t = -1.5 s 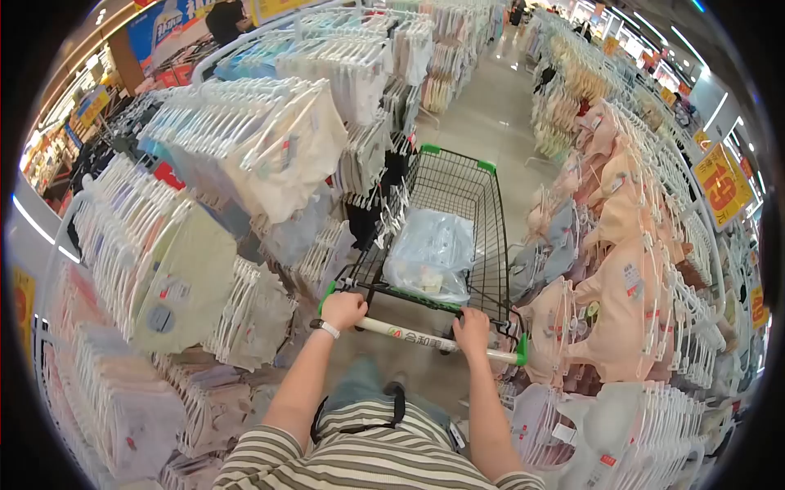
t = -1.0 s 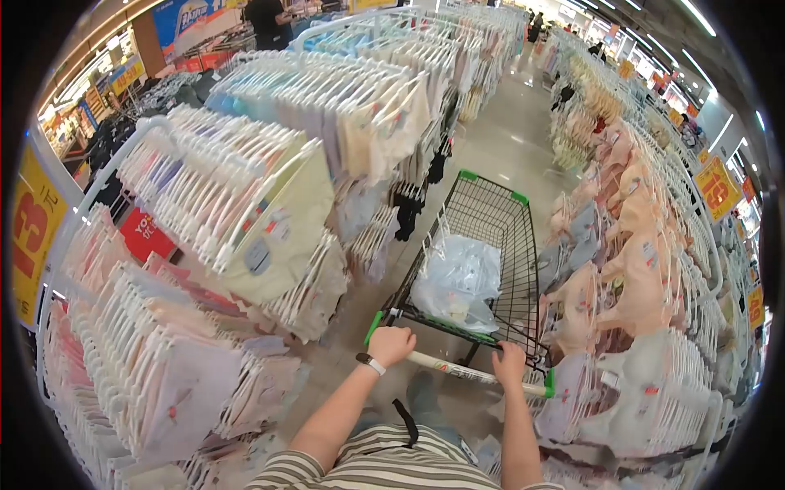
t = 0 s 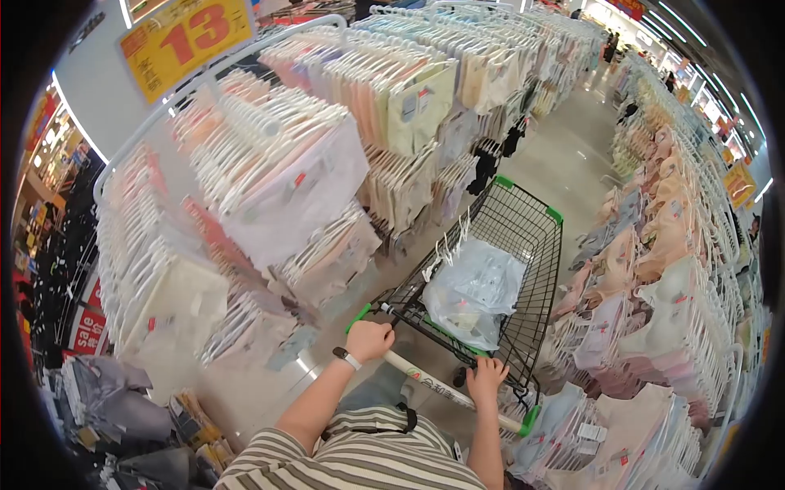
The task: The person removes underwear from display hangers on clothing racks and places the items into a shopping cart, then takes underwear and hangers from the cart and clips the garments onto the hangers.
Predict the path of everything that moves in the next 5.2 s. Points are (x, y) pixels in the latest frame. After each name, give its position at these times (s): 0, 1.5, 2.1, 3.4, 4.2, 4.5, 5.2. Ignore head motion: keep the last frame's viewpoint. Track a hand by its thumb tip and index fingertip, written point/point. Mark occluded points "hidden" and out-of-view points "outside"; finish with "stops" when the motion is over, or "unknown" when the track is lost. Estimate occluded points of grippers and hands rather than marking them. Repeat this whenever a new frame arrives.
black wire shopping cart with green corners: (488, 288) (430, 331) stops
pale pink underwear: hidden hidden (239, 345) (236, 371) (205, 373) (170, 421) (195, 404)
left hand: (392, 334)/(384, 337) (214, 366)/(206, 365) (209, 365)/(211, 361) (222, 391)/(209, 379) (180, 394)/(177, 388) (150, 429)/(145, 428) (199, 404)/(191, 371)
right hand: (469, 372)/(477, 358) (331, 382)/(332, 372) (273, 318)/(276, 310) (267, 370)/(263, 353) (248, 357)/(240, 347) (190, 394)/(198, 378) (187, 395)/(190, 340)

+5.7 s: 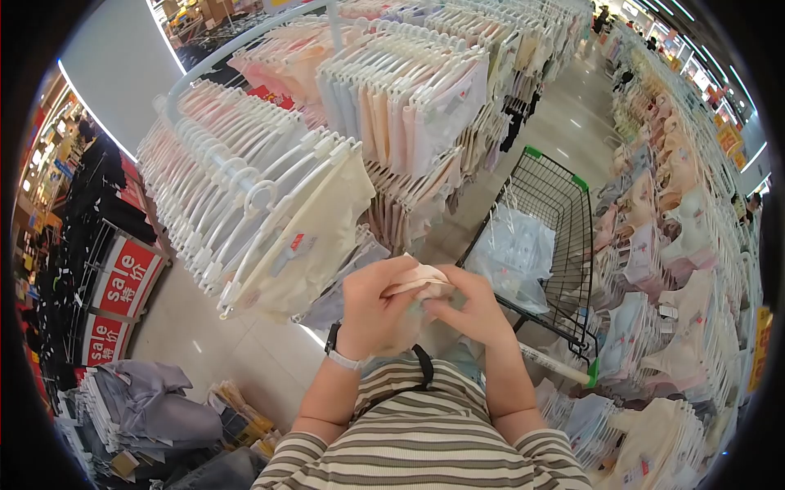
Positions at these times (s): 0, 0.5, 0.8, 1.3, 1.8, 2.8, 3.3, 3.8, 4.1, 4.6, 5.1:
pale pink underwear: (417, 294) (430, 306) (406, 309) (428, 296) (422, 287) (411, 277) (424, 262) (513, 226) (557, 220) (565, 211) (615, 225)
left hand: (419, 284)/(412, 263) (388, 256)/(390, 228) (374, 245)/(377, 230) (405, 306)/(404, 299) (393, 296)/(398, 291) (377, 301)/(377, 278) (369, 296)/(375, 284) (461, 276)/(461, 269) (496, 281)/(501, 275) (513, 276)/(502, 258) (538, 310)/(532, 292)
right hand: (427, 310)/(430, 276) (500, 270)/(442, 277) (481, 314)/(418, 289) (436, 299)/(428, 286) (441, 293)/(440, 286) (444, 289)/(469, 250) (442, 295)/(438, 281) (464, 307)/(463, 288) (493, 279)/(489, 259) (509, 276)/(519, 244) (553, 281)/(534, 264)

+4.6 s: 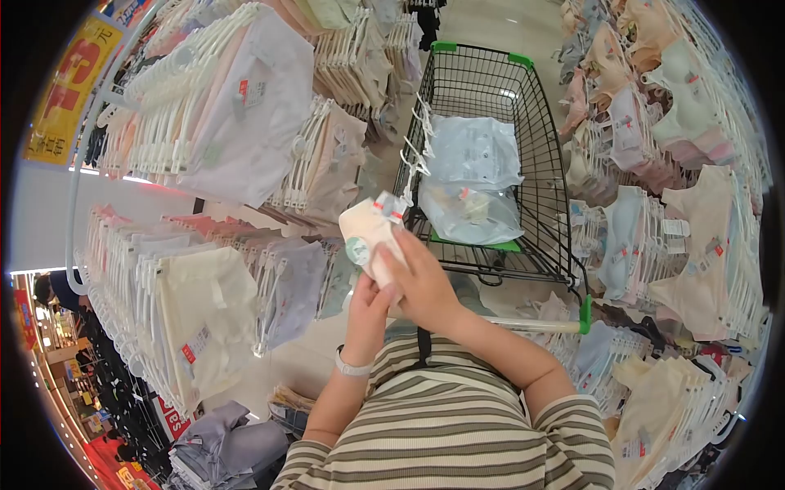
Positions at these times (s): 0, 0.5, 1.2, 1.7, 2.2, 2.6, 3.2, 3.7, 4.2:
pale pink underwear: (373, 238) (479, 249) (517, 156) (463, 168) (451, 168) (444, 170) hidden hidden hidden
clear plastic bag of garments: (470, 211) (470, 211) (466, 211) (471, 214) (471, 213) (471, 212) (443, 214) stops
left hand: (393, 288)/(384, 256) (453, 307)/(448, 276) (455, 234)/(443, 235) (454, 219)/(463, 204) (458, 223)/(459, 209) (459, 234)/(459, 214) (301, 327)/(285, 318) (273, 354)/(266, 355) (270, 358)/(266, 352)
right hand: (394, 283)/(385, 245) (459, 272)/(442, 236) (505, 193)/(492, 200) (456, 199)/(454, 206) (437, 206)/(442, 196) (477, 232)/(474, 229) (472, 232)/(469, 223) (309, 248)/(302, 238) (273, 264)/(273, 258)

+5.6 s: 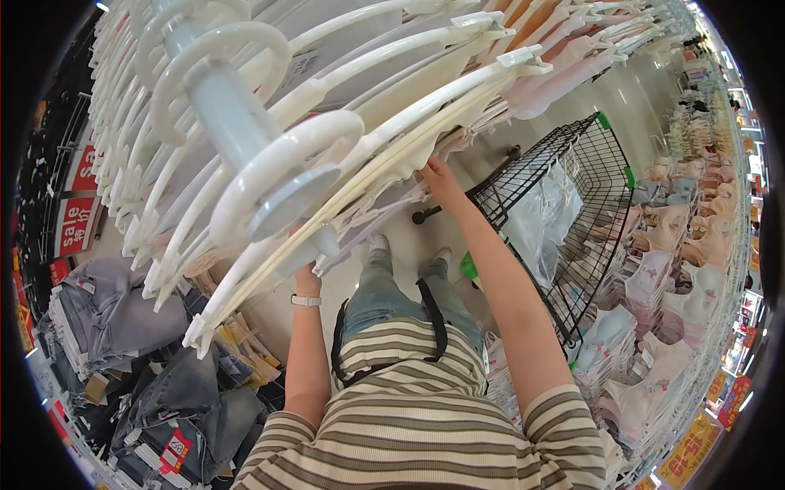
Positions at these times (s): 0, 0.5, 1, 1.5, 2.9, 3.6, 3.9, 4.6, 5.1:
lavender underwear: (374, 220) (372, 213) (376, 203) (379, 200) (372, 229) (430, 365) (470, 405) (447, 351) (407, 292)
left hand: (312, 254)/(308, 240) (293, 255)/(295, 246) (300, 237)/(294, 228) (300, 240)/(296, 230) (332, 246)/(328, 236) (312, 395)/(313, 398) (462, 411)/(468, 418) (468, 348)/(469, 336) (410, 291)/(390, 299)
right hand: (417, 162)/(410, 164) (416, 159)/(409, 162) (413, 152)/(405, 151) (409, 151)/(402, 151) (414, 216)/(408, 213) (580, 348)/(573, 362) (516, 363)/(511, 368) (491, 338)/(510, 307) (556, 328)/(580, 304)

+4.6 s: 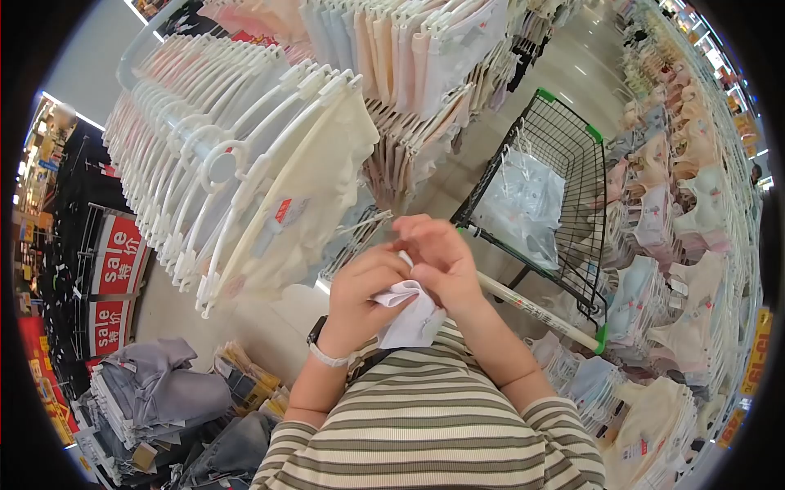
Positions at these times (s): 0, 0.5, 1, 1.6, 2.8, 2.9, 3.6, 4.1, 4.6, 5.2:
lavender underwear: (410, 314) (377, 282) (371, 276) (405, 257) (388, 266) (391, 253) (496, 227) (570, 259) (566, 239) (505, 226)
left hand: (415, 297)/(405, 282) (364, 271)/(352, 282) (325, 249)/(350, 242) (356, 249)/(360, 226) (379, 276)/(388, 260) (377, 273)/(382, 257) (490, 234)/(488, 222) (569, 275)/(560, 264) (528, 236)/(521, 222) (548, 235)/(539, 221)
right hand: (412, 271)/(414, 240) (481, 251)/(491, 221) (409, 307)/(395, 254) (456, 247)/(432, 226) (416, 288)/(414, 267) (428, 270)/(427, 253) (481, 267)/(497, 226) (574, 258)/(571, 242) (565, 228)/(556, 228) (508, 216)/(503, 214)

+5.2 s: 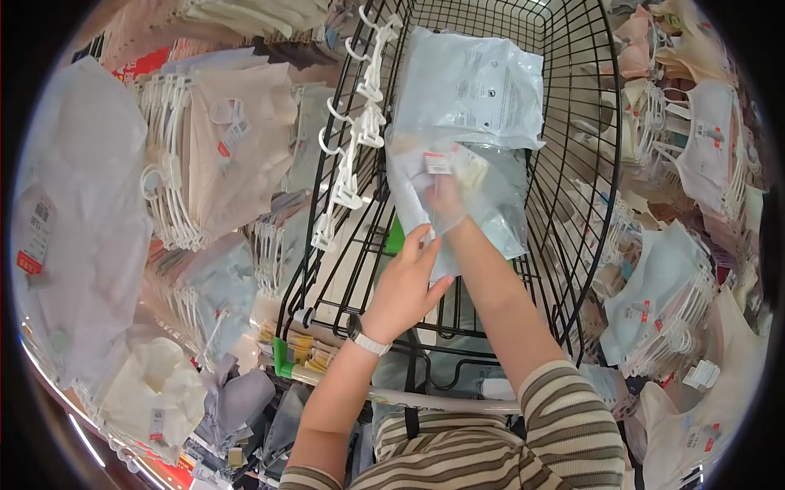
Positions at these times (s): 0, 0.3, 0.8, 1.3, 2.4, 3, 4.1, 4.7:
clear plastic bag of garments: (456, 202) (455, 201) (444, 205) (370, 281) stops
left hand: (447, 280)/(435, 242) (440, 282)/(429, 243) (319, 426)/(310, 406) (218, 386)/(211, 381) (224, 366)/(209, 363) (229, 358)/(220, 352) (231, 354)/(225, 349) (230, 352)/(236, 344)
right hand: (435, 163)/(431, 156) (423, 178)/(433, 169) (450, 264)/(451, 245) (237, 351)/(227, 338) (207, 333)/(202, 325) (202, 281)/(187, 267) (191, 291)/(187, 281) (193, 309)/(194, 300)

